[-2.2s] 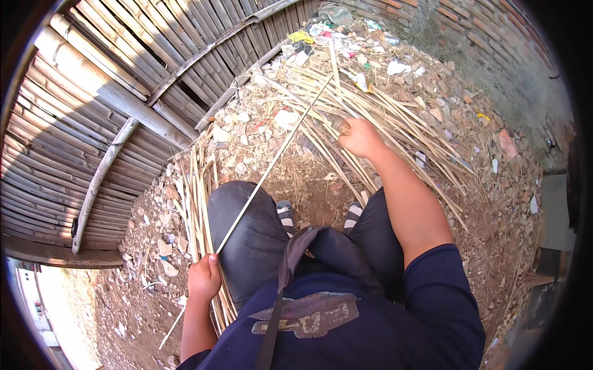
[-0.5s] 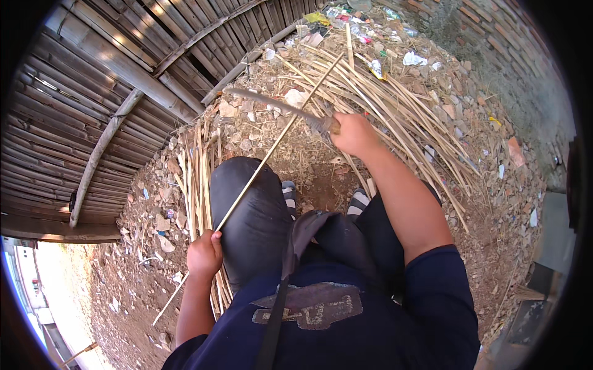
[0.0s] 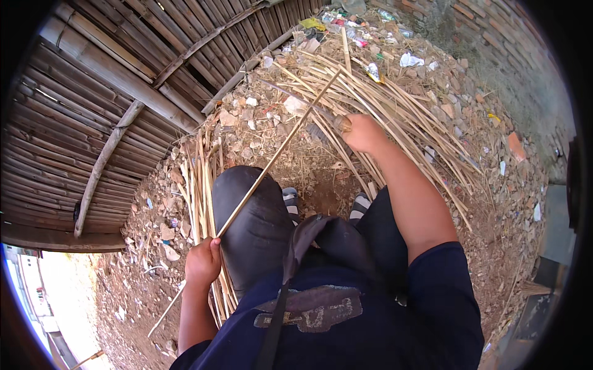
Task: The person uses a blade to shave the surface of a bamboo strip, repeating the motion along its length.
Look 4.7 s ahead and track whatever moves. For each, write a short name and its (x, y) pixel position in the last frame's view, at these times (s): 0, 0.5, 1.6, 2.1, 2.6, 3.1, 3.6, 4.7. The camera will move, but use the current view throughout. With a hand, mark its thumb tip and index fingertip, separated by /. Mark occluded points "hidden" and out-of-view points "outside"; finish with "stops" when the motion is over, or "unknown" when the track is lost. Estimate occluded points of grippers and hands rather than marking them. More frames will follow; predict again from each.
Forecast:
long thin bamboo strip: (259, 179) (259, 180) (262, 184) (263, 182) (263, 185) (239, 172) (265, 184) (276, 185)
machete with wooden handle: (313, 106) (277, 134) (289, 125) (282, 133) (344, 102) (337, 61) (274, 153) (284, 139)
left hand: (217, 239)/(212, 249) (221, 241)/(215, 249) (222, 242)/(213, 252) (223, 241)/(216, 249) (221, 239)/(212, 249) (225, 244)/(219, 253) (231, 249)/(224, 250) (232, 254)/(227, 261)
right hand: (347, 140)/(346, 136) (326, 149)/(325, 140) (337, 146)/(337, 140) (331, 153)/(330, 146) (355, 125)/(359, 123) (346, 109)/(351, 109) (319, 168)/(313, 153) (336, 157)/(333, 146)

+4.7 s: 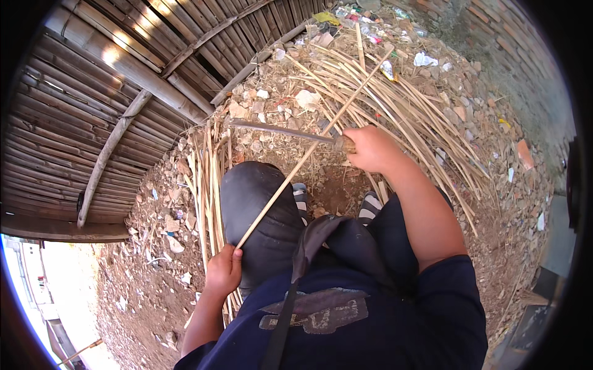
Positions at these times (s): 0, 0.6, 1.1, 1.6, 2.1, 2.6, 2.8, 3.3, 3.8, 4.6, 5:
long thin bamboo strip: (287, 180) (286, 182) (282, 173) (284, 173) (286, 176) (284, 171) (287, 171) (278, 165) (282, 170) (290, 183) (288, 180)
machete with wooden handle: (298, 134) (279, 172) (289, 137) (295, 127) (302, 138) (292, 128) (284, 151) (296, 125) (311, 108) (339, 99) (324, 108)
right hand: (351, 156)/(348, 144) (340, 172)/(338, 163) (336, 159)/(337, 146) (342, 152)/(344, 142) (348, 146)/(352, 134) (338, 152)/(344, 140) (333, 160)/(336, 145) (335, 147)/(335, 137) (350, 134)/(351, 119) (367, 130)/(367, 118) (353, 139)/(355, 128)

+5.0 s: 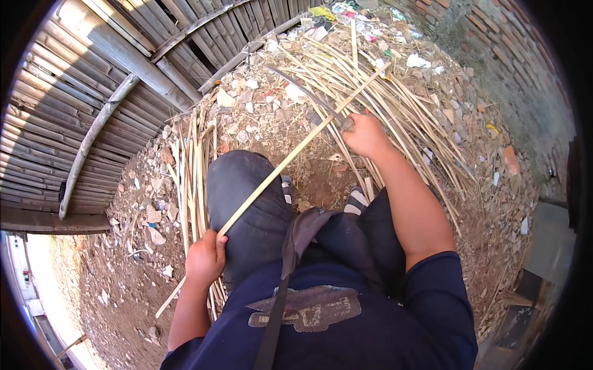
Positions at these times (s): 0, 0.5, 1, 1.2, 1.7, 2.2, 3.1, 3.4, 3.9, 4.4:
long thin bamboo strip: (276, 172) (275, 168) (273, 164) (272, 159) (273, 155) (273, 154) (273, 149) (264, 153) (271, 152) (271, 149)
machete with wooden handle: (317, 101) (278, 133) (286, 120) (284, 115) (271, 135) (287, 115) (287, 120) (265, 141) (269, 135) (295, 104)
left hand: (224, 236)/(214, 243) (224, 238)/(215, 246) (219, 232)/(213, 244) (219, 232)/(216, 244) (219, 234)/(213, 245) (219, 230)/(212, 240) (220, 225)/(215, 238) (217, 228)/(215, 240) (219, 224)/(215, 237) (221, 221)/(217, 236)
right hand: (345, 134)/(347, 123) (327, 156)/(325, 142) (326, 154)/(325, 140) (323, 145)/(326, 136) (322, 149)/(320, 136) (333, 141)/(331, 133) (330, 150)/(328, 142) (317, 154)/(315, 144) (319, 147)/(318, 139) (328, 141)/(329, 136)

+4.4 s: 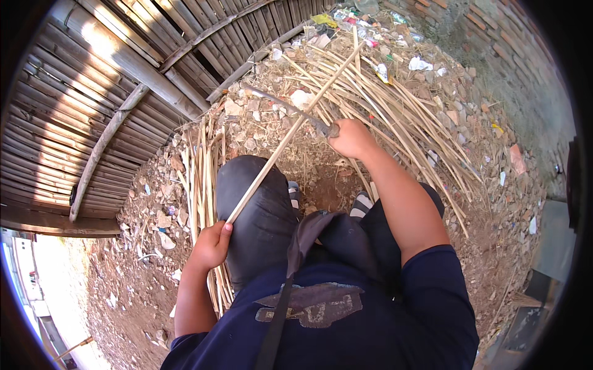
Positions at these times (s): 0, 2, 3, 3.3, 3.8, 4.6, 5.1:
long thin bamboo strip: (276, 154) (273, 164) (278, 175) (272, 177) (273, 172) (269, 158) (287, 152)
machete with wooden handle: (298, 111) (275, 152) (331, 118) (329, 120) (351, 96) (290, 139) (273, 166)
left hand: (229, 224)/(225, 238) (226, 241)/(219, 251) (228, 230)/(218, 236) (231, 235)/(221, 241) (227, 229)/(219, 235) (222, 245)/(211, 248) (230, 236)/(218, 244)
right hand: (331, 146)/(332, 141) (322, 160)/(322, 150) (346, 141)/(350, 133) (345, 147)/(348, 143) (361, 120)/(365, 116) (338, 154)/(336, 142) (320, 166)/(324, 154)

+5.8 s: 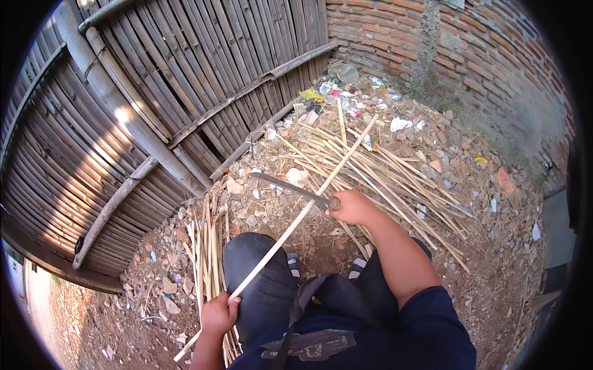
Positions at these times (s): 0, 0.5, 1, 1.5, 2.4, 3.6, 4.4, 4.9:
long thin bamboo strip: (289, 230) (288, 232) (290, 218) (281, 246) (284, 255) (286, 246) (286, 237) (287, 237)
machete with wooden handle: (300, 191) (302, 192) (270, 224) (268, 230) (270, 236) (279, 227) (286, 209) (280, 217)
left hand: (238, 298)/(227, 305) (237, 297)/(226, 303) (238, 296)/(226, 302) (214, 291)/(196, 282) unknown
right hand: (326, 218)/(332, 209) (331, 215)/(333, 205) (312, 233)/(308, 211) (309, 238)/(306, 225) (310, 244)/(309, 234) (318, 235)/(317, 217) (322, 225)/(323, 212) (322, 229)/(323, 217)

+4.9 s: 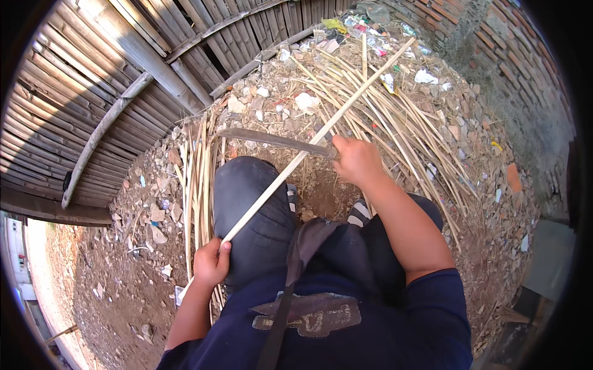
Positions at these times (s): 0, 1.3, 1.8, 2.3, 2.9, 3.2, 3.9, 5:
long thin bamboo strip: (292, 166) (292, 156) (289, 155) (290, 157) (288, 156) (282, 166) (280, 159) (286, 162)
machete with wooden handle: (287, 142) (312, 110) (313, 99) (347, 83) (293, 129) (275, 153) (291, 127) (279, 142)
left hand: (229, 241)/(221, 252) (229, 238)/(222, 251) (226, 239)/(218, 251) (223, 239)/(216, 252) (226, 236)/(219, 245) (224, 235)/(217, 244) (224, 231)/(218, 242) (231, 229)/(222, 237)
right hand: (333, 164)/(336, 151) (348, 145)/(352, 134) (342, 142)/(347, 128) (355, 126)/(364, 121) (333, 159)/(333, 146) (328, 167)/(328, 155) (332, 157)/(333, 143) (326, 166)/(329, 152)

